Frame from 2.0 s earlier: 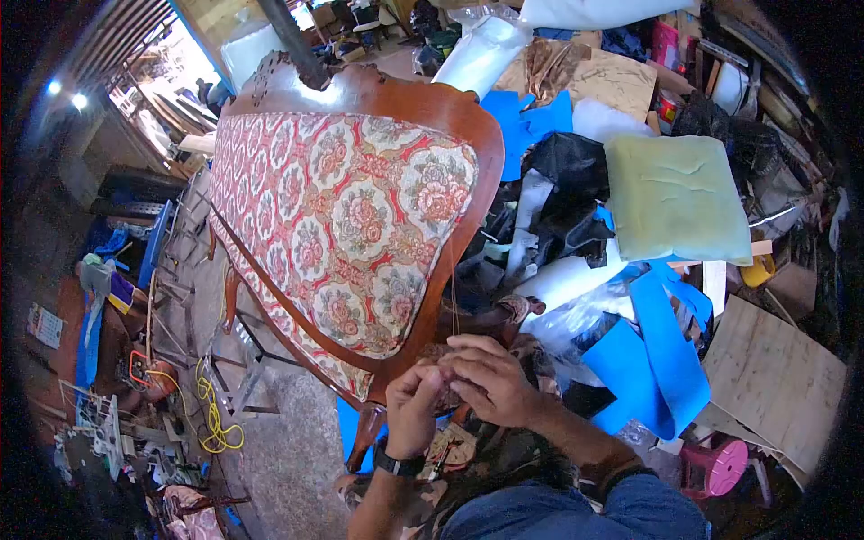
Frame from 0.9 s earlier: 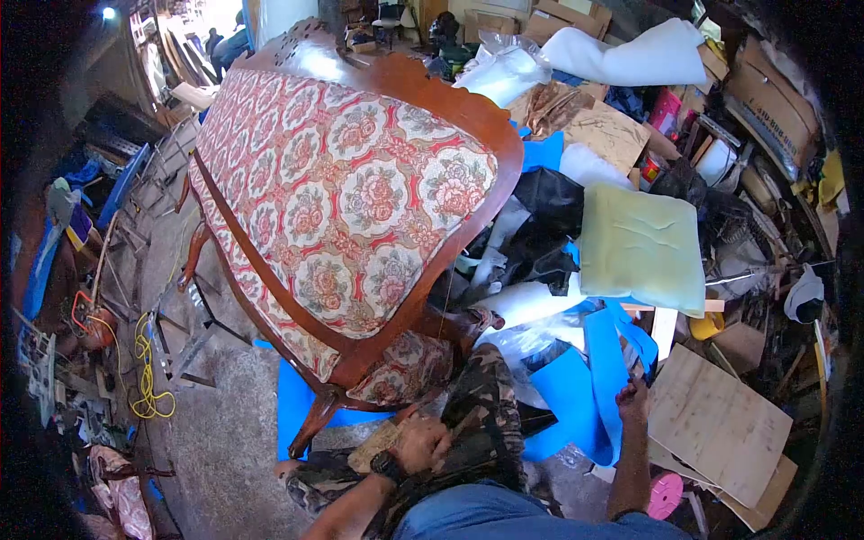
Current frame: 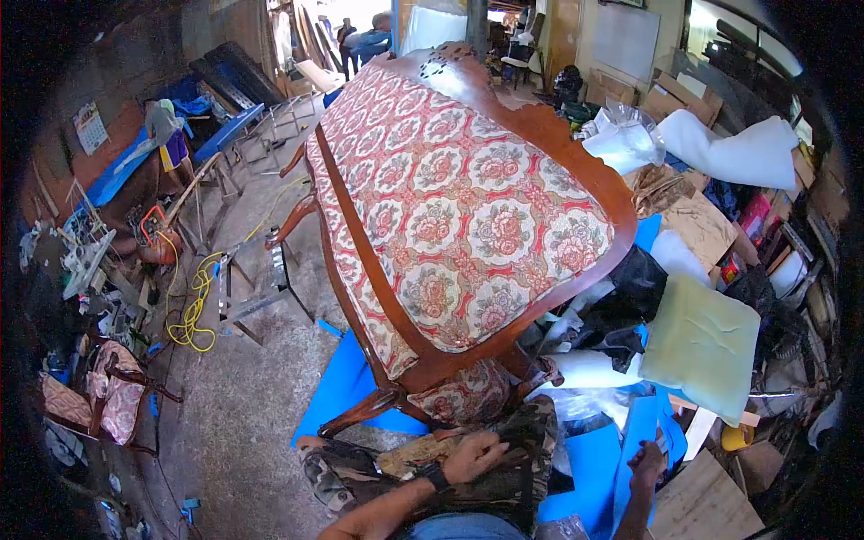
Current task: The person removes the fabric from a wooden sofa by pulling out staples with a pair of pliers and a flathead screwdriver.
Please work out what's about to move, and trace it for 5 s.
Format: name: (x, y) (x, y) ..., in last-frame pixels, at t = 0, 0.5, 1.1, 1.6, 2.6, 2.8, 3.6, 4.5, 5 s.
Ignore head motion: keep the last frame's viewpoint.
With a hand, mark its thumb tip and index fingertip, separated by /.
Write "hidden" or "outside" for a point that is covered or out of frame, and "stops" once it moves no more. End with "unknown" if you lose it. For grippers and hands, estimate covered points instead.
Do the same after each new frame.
left hand: (505, 449)/(491, 453) (532, 439)/(516, 448) (538, 440)/(522, 446) (537, 440)/(522, 445) (537, 440)/(520, 446) (540, 441)/(525, 447) (536, 438)/(519, 445) (529, 436)/(515, 445) (521, 433)/(517, 433)
right hand: (647, 441)/(644, 443) (610, 293)/(606, 294) (589, 268)/(597, 271) (587, 267)/(595, 271) (584, 271)/(583, 280) (579, 275)/(582, 282) (585, 272)/(589, 273) (560, 279)/(569, 275) (545, 297)/(548, 293)

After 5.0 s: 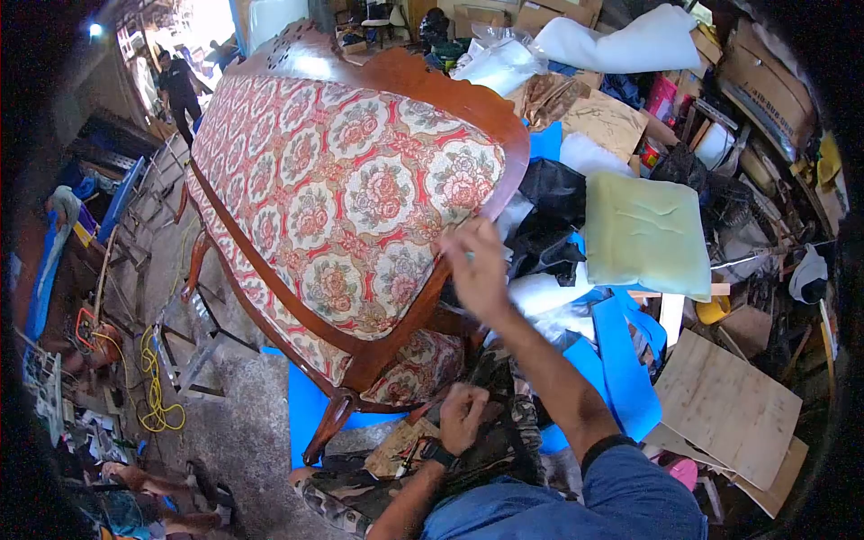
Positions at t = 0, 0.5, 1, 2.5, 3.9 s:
left hand: (482, 395)/(479, 395) (484, 376)/(500, 357) (404, 426)/(406, 415) (342, 400)/(330, 415) (390, 422)/(380, 426)
right hand: (445, 250)/(448, 244) (553, 437)/(549, 443) (597, 428)/(600, 426) (487, 213)/(494, 219) (478, 209)/(478, 215)

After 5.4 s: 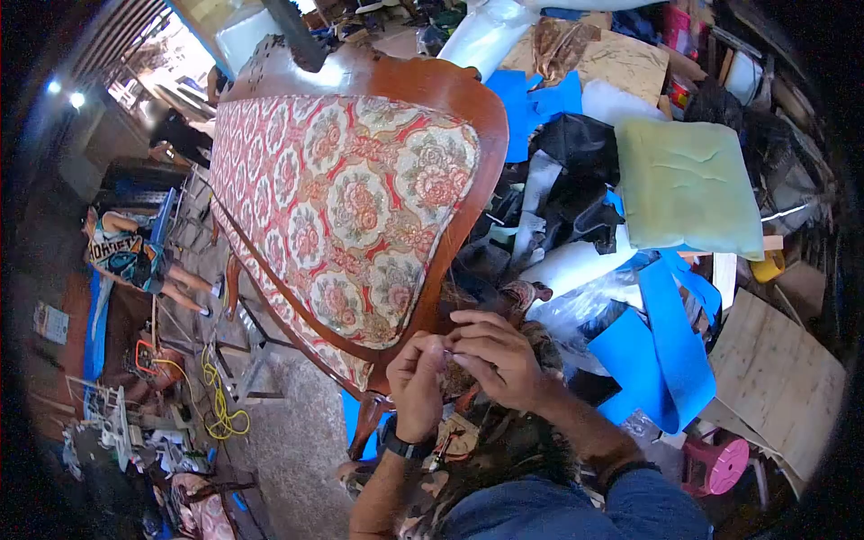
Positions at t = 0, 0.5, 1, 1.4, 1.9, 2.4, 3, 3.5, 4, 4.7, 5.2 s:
left hand: (436, 341)/(450, 346) (489, 354)/(485, 344) (487, 388)/(478, 394) (527, 374)/(518, 380) (525, 374)/(519, 381) (525, 374)/(517, 381) (524, 375)/(515, 383) (522, 375)/(513, 384) (525, 376)/(516, 385) (523, 376)/(513, 385) (518, 376)/(509, 385)
right hand: (466, 353)/(458, 344) (670, 391)/(672, 390) (662, 423)/(662, 425) (553, 285)/(552, 284) (460, 207)/(473, 208) (455, 208)/(465, 206) (454, 208)/(464, 208) (455, 209)/(464, 208) (456, 212)/(467, 214) (458, 212)/(458, 222) (443, 234)/(451, 222)

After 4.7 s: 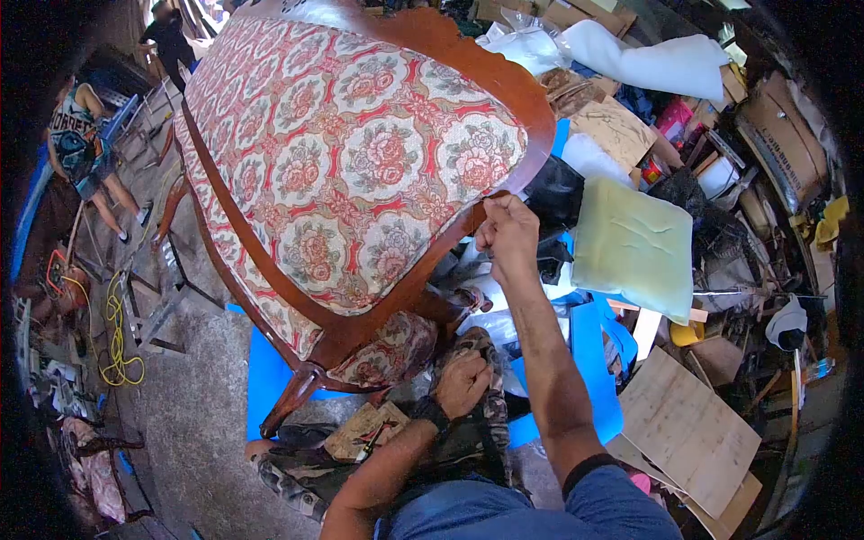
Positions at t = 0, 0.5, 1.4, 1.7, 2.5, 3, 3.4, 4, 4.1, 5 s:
left hand: (491, 370)/(477, 377) (487, 368)/(474, 377) (483, 366)/(471, 375) (481, 368)/(467, 376) (431, 365)/(430, 341) (424, 380)/(426, 365) (381, 446)/(380, 440) (404, 420)/(405, 408) (376, 416)/(384, 406) (328, 431)/(338, 436)
right hand: (486, 199)/(483, 208) (481, 212)/(491, 204) (473, 215)/(481, 208) (451, 210)/(457, 206) (485, 383)/(473, 383) (579, 446)/(582, 446) (570, 408)/(574, 410) (425, 406)/(423, 397) (397, 418)/(393, 408) (381, 441)/(377, 434)

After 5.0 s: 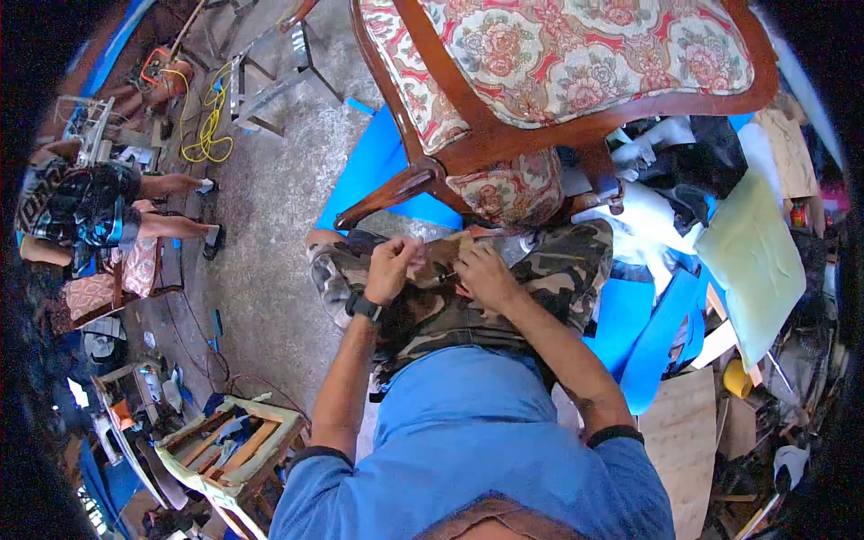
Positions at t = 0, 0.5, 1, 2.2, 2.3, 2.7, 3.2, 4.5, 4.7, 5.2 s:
red and black pliers: (456, 281) (523, 263) (526, 264) (564, 277) (572, 277) (569, 274) (570, 273) hidden hidden hidden
white-handled flathead screwdriver: hidden (502, 237) (499, 231) (665, 25) (680, 7) (693, 29) (703, 19) (708, 20) (705, 15) (711, 22)
left hand: (416, 241)/(422, 251) (446, 267)/(443, 264) (513, 262)/(507, 254) outside outside outside outside/(697, 9) (720, 31)/(699, 19) (718, 31)/(698, 23) (720, 34)/(705, 34)
right hand: (463, 278)/(462, 268) (535, 256)/(536, 245) (520, 270)/(518, 263) (556, 292)/(555, 279) (560, 290)/(560, 275) (555, 284)/(558, 275) (564, 276)/(562, 267) unknown

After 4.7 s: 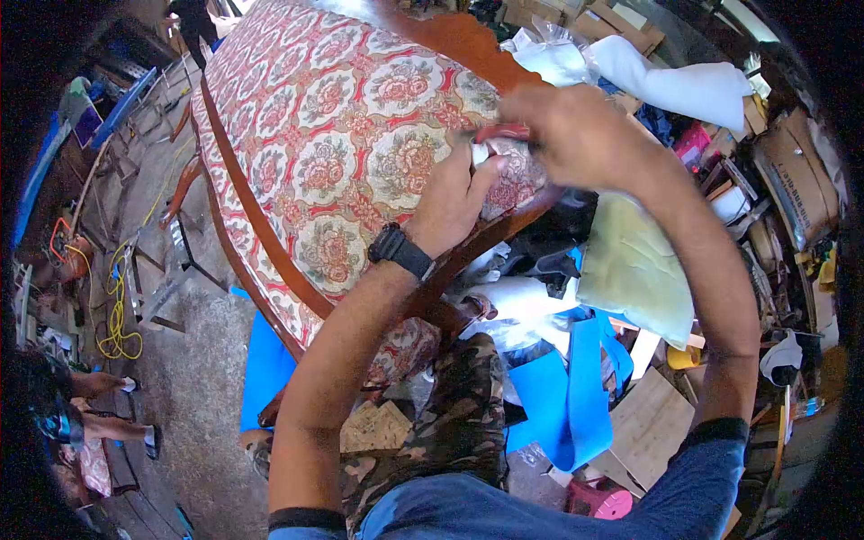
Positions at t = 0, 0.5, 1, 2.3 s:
red and black pliers: (502, 131) (564, 31) (549, 315) (516, 379)
white-handled flathead screwdriver: (479, 165) (486, 162) (526, 278) (529, 263)
left hand: (500, 163)/(483, 160) (504, 159)/(493, 164) (538, 287)/(545, 280) (553, 283)/(546, 277)
right hand: (536, 121)/(503, 96) (532, 61)/(530, 42) (534, 321)/(536, 318) (503, 380)/(507, 377)

